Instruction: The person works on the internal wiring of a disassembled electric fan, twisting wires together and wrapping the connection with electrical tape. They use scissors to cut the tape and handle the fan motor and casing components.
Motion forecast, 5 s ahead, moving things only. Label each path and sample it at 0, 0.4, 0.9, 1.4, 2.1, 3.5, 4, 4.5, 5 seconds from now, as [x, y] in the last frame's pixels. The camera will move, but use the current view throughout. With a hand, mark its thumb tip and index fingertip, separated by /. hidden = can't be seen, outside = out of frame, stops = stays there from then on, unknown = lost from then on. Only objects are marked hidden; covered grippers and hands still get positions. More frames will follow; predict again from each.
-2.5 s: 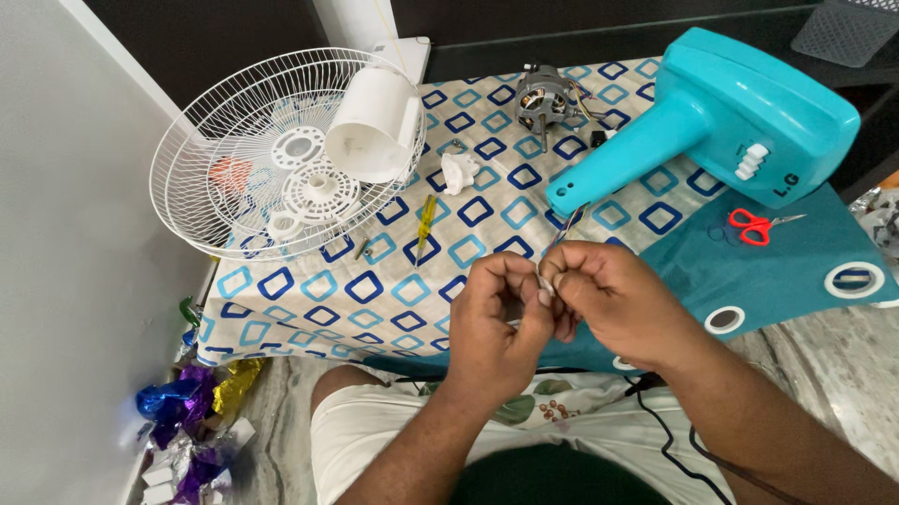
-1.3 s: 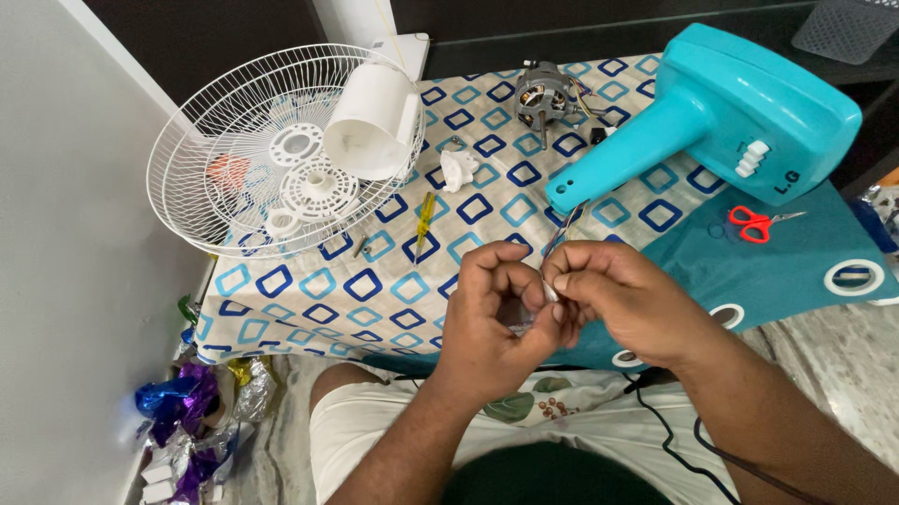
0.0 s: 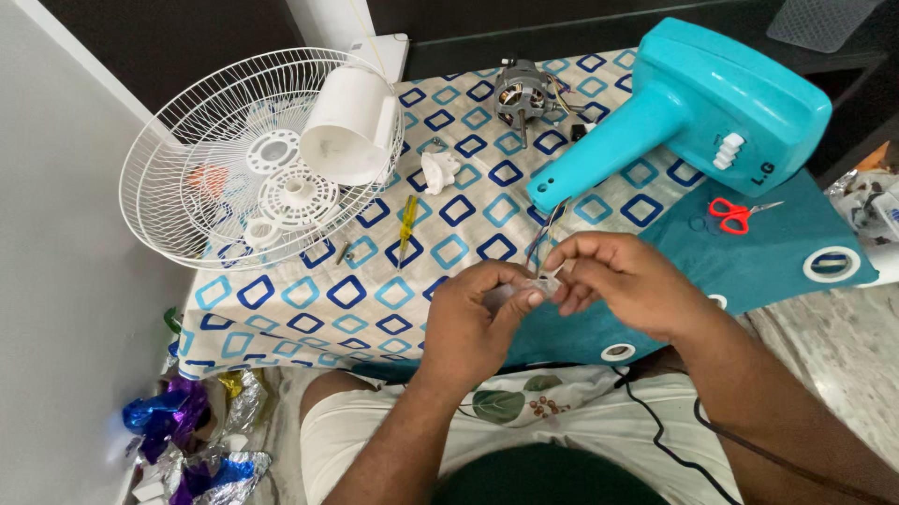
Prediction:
red-handled scissors: [737, 215] [737, 215] [724, 209] [680, 186] [523, 287] [531, 320] [530, 327] stops
roll of clear adhesive tape: [513, 293] [501, 277] [492, 274] [521, 317] [522, 314] [481, 321] [478, 330] [482, 342] [489, 352]
left hand: [539, 294]/[528, 289] [508, 272]/[503, 267] [498, 265]/[495, 258] [511, 264]/[523, 255] [532, 295]/[541, 277] [497, 291]/[496, 285] [499, 302]/[496, 296] [498, 302]/[498, 303] [512, 321]/[505, 323]
right hand: [569, 266]/[550, 271] [734, 226]/[746, 210] [731, 235]/[735, 234] [701, 205]/[701, 209] [563, 300]/[556, 303] [558, 360]/[534, 317] [556, 361]/[539, 338] [554, 358]/[537, 340] [553, 358]/[550, 346]

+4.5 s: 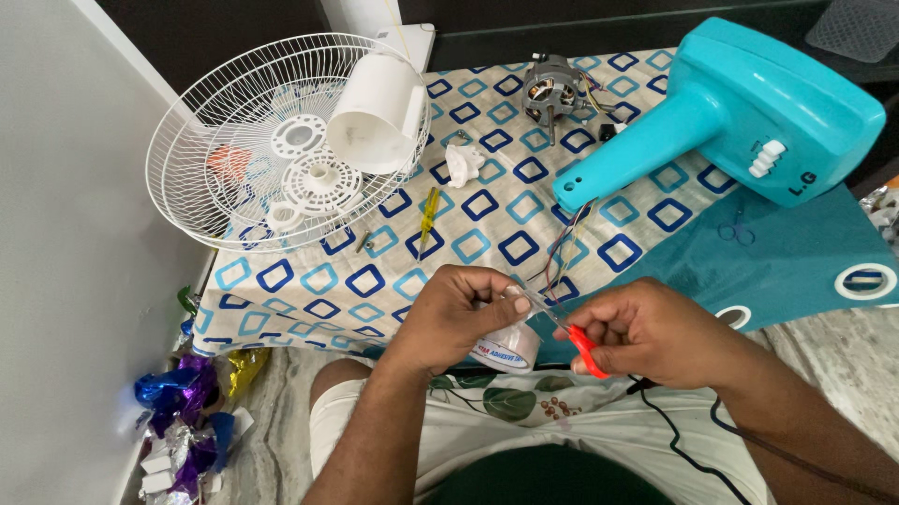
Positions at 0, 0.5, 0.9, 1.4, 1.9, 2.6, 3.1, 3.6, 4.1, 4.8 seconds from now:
red-handled scissors: [573, 335] [576, 338] [585, 317] [580, 326] [589, 316] [596, 303] [607, 300] [573, 332] stops
roll of clear adhesive tape: [506, 345] [513, 356] [520, 323] [537, 359] [537, 380] [534, 378] [530, 322] [536, 334] stops
left hand: [525, 306]/[524, 307] [538, 326]/[530, 327] [524, 300]/[525, 282] [544, 306]/[540, 300] [553, 313]/[550, 311] [550, 311]/[546, 309] [541, 280]/[526, 284] stops
right hand: [578, 366]/[561, 346] [578, 366]/[574, 354] [579, 351]/[571, 303] [566, 368]/[567, 306] [594, 353]/[575, 295] [603, 333]/[590, 287] [590, 335]/[589, 304] [560, 369]/[570, 340] [562, 365]/[567, 333] [560, 359]/[571, 343]

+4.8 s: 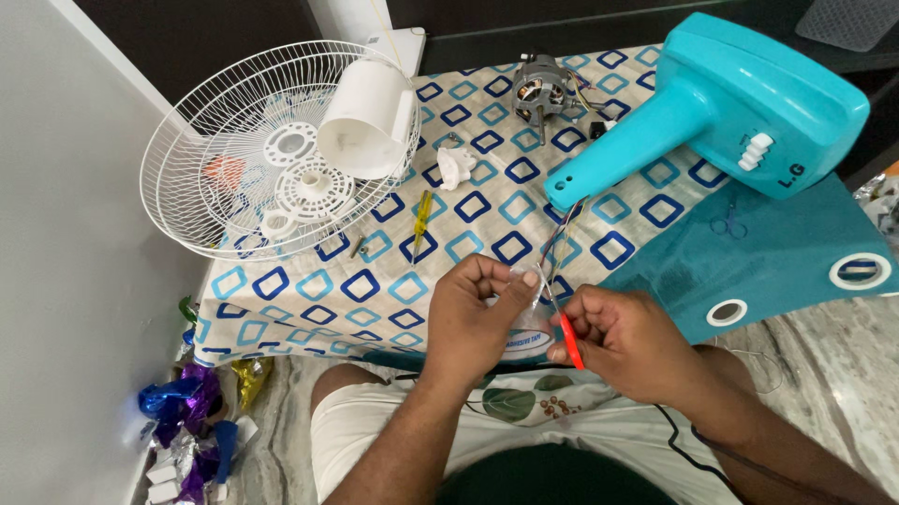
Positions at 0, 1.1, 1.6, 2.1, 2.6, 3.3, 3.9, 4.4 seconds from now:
red-handled scissors: [563, 324] [598, 359] [600, 364] [589, 354] [590, 368] [658, 245] [665, 265] [668, 257]
roll of clear adhesive tape: [523, 332] [523, 342] [526, 344] [514, 341] [515, 344] [511, 316] [545, 323] [558, 342]
left hand: [533, 279]/[517, 287] [546, 359]/[527, 310] [547, 360]/[527, 310] [539, 350]/[522, 304] [536, 365]/[529, 304] [544, 324]/[524, 297] [514, 318]/[516, 293] [508, 318]/[527, 292]
right hand: [552, 356]/[563, 339] [598, 402]/[594, 354] [595, 404]/[605, 368] [585, 389]/[595, 362] [587, 405]/[588, 364] [651, 259]/[677, 226] [681, 259]/[681, 256] [667, 268]/[669, 251]

